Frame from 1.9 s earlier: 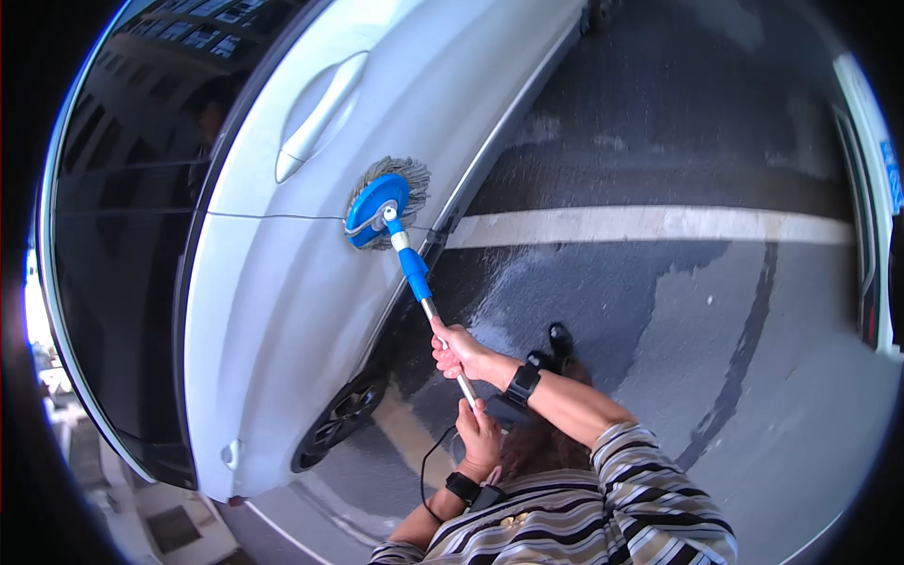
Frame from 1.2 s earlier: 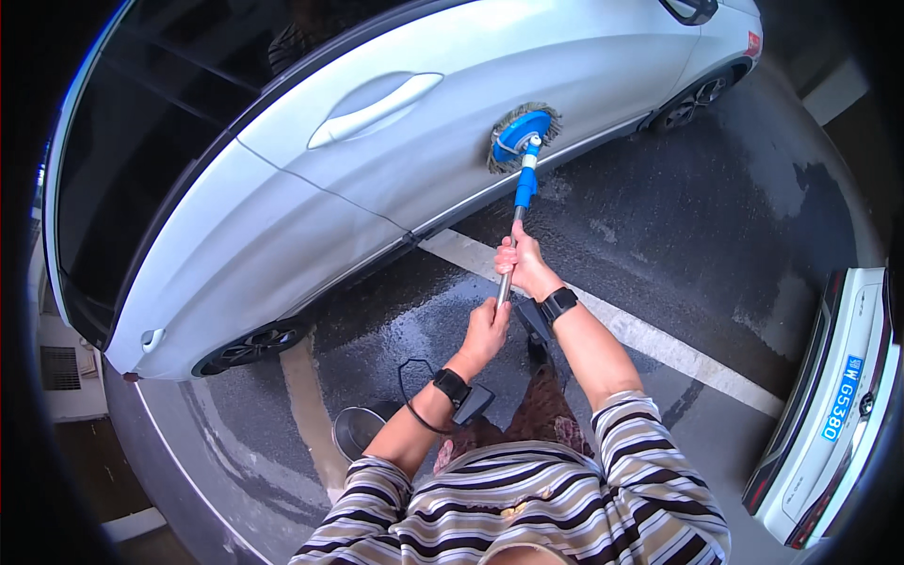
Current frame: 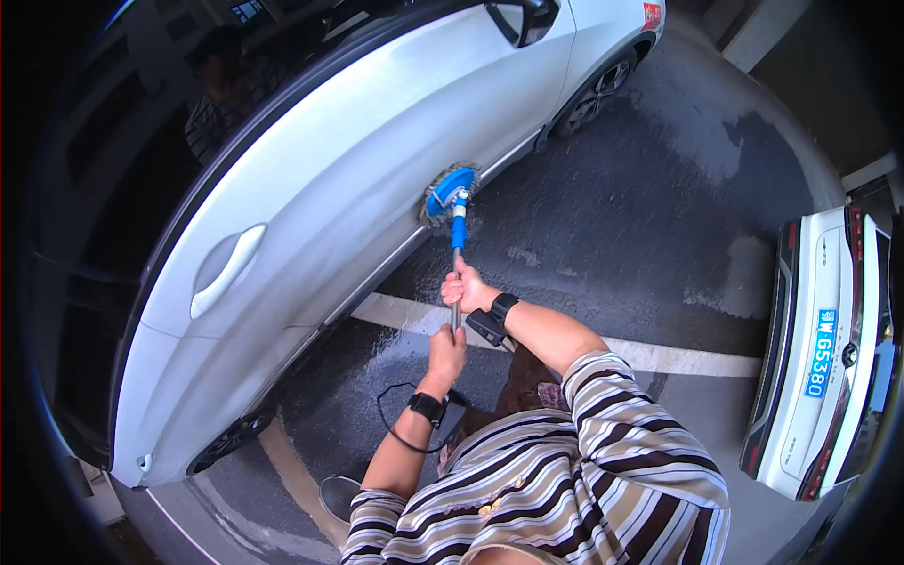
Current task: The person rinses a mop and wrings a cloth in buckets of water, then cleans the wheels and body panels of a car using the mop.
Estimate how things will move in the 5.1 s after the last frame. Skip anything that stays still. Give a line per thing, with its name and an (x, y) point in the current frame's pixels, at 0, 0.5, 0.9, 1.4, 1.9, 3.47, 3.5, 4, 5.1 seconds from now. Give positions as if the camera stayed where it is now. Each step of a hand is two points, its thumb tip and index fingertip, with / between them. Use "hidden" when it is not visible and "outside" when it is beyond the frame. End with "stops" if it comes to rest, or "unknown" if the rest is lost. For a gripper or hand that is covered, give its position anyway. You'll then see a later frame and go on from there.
blue-headed mop with metal handle: (458, 233) (498, 201) (437, 251) (493, 196) (567, 141) (601, 97) (595, 100) (517, 178) (556, 161)
left hand: (461, 329)/(455, 337) (502, 285)/(500, 296) (465, 380)/(462, 390) (510, 320)/(504, 330) (571, 217)/(565, 226) (603, 186)/(599, 196) (598, 195)/(593, 205) (547, 312)/(545, 326) (584, 211)/(575, 213)
right hand: (458, 255)/(456, 277) (497, 219)/(497, 238) (442, 282)/(446, 314) (494, 229)/(495, 258) (564, 162)/(567, 176) (598, 122)/(597, 137) (593, 128)/(592, 143) (528, 210)/(530, 241) (556, 193)/(563, 197)

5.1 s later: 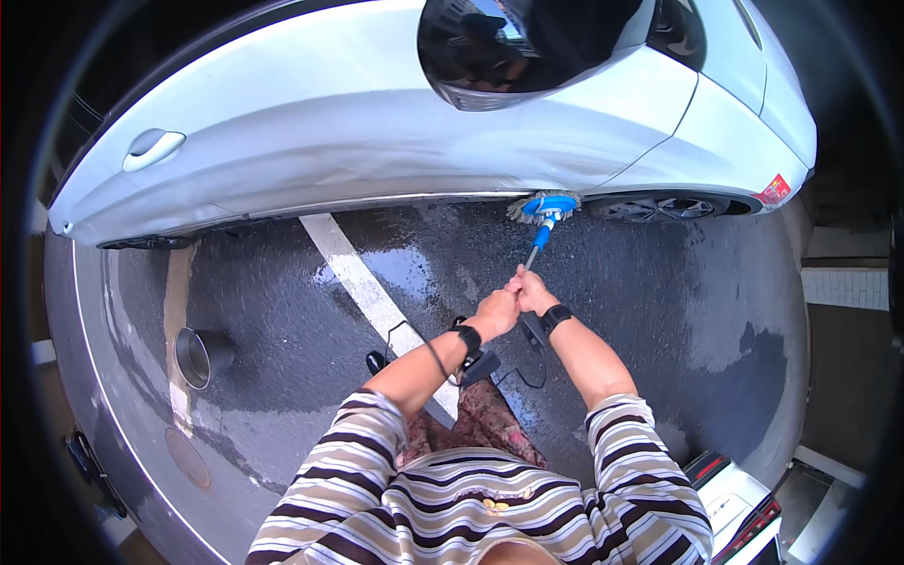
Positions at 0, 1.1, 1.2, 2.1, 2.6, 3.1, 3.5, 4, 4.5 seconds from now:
blue-headed mop with metal handle: (541, 237) (411, 248) (381, 251) (295, 263) (432, 250) (273, 264) (184, 271) (257, 265) (271, 256)
left hand: (516, 307)/(509, 300) (399, 326)/(390, 328) (374, 336)/(368, 338) (286, 379)/(284, 360) (392, 319)/(405, 301) (267, 333)/(267, 322) (201, 339)/(204, 339) (250, 319)/(255, 309) (245, 310)/(253, 297)
right hand: (518, 264)/(518, 274) (393, 286)/(402, 297) (366, 294)/(376, 303) (284, 307)/(299, 325) (419, 256)/(431, 271) (279, 285)/(290, 289) (200, 302)/(209, 303) (270, 279)/(280, 284) (283, 263)/(291, 271)

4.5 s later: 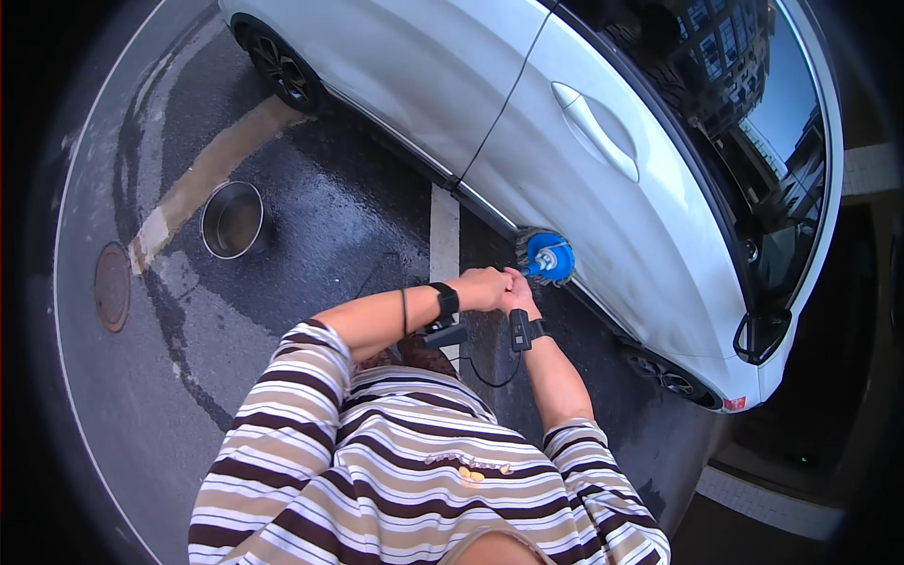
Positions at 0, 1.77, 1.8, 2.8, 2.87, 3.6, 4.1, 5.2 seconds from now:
blue-headed mop with metal handle: (533, 268) (320, 111) (313, 106) (232, 23) (235, 26) (339, 117) (275, 173) (213, 236)
left hand: (498, 294)/(507, 288) (271, 167)/(273, 164) (265, 165)/(267, 161) (174, 103)/(178, 89) (177, 105)/(181, 92) (270, 153)/(276, 151) (237, 206)/(228, 217) (197, 264)/(196, 270)
right hand: (504, 266)/(513, 280) (296, 141)/(306, 151) (289, 137)/(299, 146) (202, 60)/(211, 71) (205, 62)/(215, 73) (320, 130)/(324, 147) (265, 191)/(269, 200) (206, 261)/(202, 267)

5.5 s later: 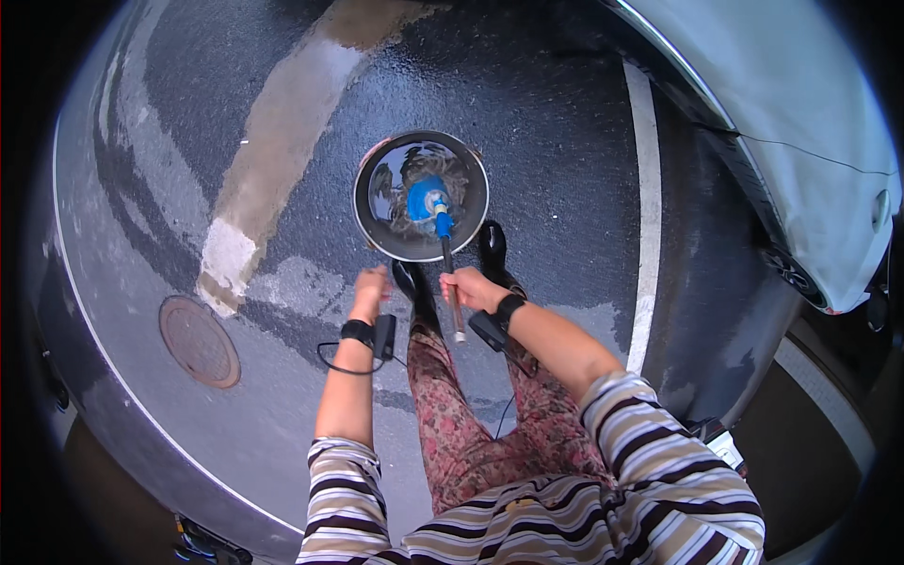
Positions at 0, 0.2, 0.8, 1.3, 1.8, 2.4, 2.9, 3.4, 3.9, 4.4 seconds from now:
blue-headed mop with metal handle: (442, 226) (436, 223) (460, 229) (470, 238) (532, 313) (641, 383) (709, 373) (732, 372) (741, 379) (738, 379)
round metal bucket: (421, 196) (421, 196) (423, 199) (417, 201) (451, 253) (553, 284) (674, 295) (714, 309) (736, 346) (732, 355)
left hand: (386, 266)/(386, 275) (337, 233)/(314, 233) (387, 233)/(387, 226) (413, 221)/(401, 229) (442, 248)/(430, 262) (558, 266)/(549, 271) (694, 284)/(690, 285) (728, 304)/(727, 303) (741, 348)/(744, 346) (734, 361)/(736, 355)
right hand: (441, 275)/(441, 282) (456, 282)/(450, 292) (467, 295)/(468, 309) (469, 284)/(477, 300) (515, 352)/(525, 367) (621, 406)/(625, 414) (702, 378)/(700, 383) (715, 390)/(712, 397) (727, 394)/(725, 400) (726, 393)/(723, 398)

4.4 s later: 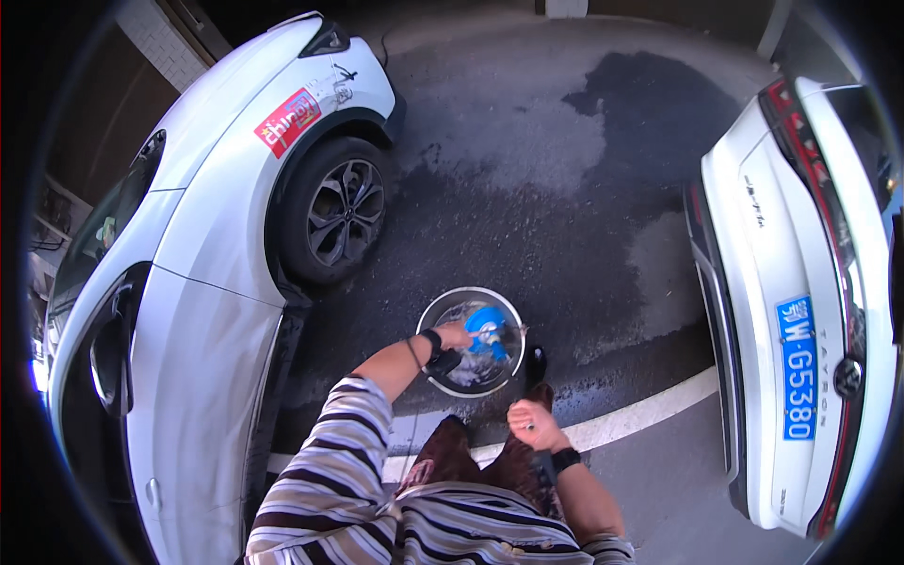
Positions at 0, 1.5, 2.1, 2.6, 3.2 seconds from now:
blue-headed mop with metal handle: (497, 350) (529, 297) (518, 305) (465, 312) (315, 227)
round metal bucket: (470, 342) (519, 291) stops
left hand: (474, 343)/(458, 347) (522, 323)/(518, 337) (515, 337)/(511, 349) (425, 376)/(423, 391) (303, 305)/(308, 325)
right hand: (516, 405)/(530, 410) (520, 334)/(516, 348) (525, 313)/(520, 320) (451, 332)/(461, 338) (308, 250)/(311, 255)

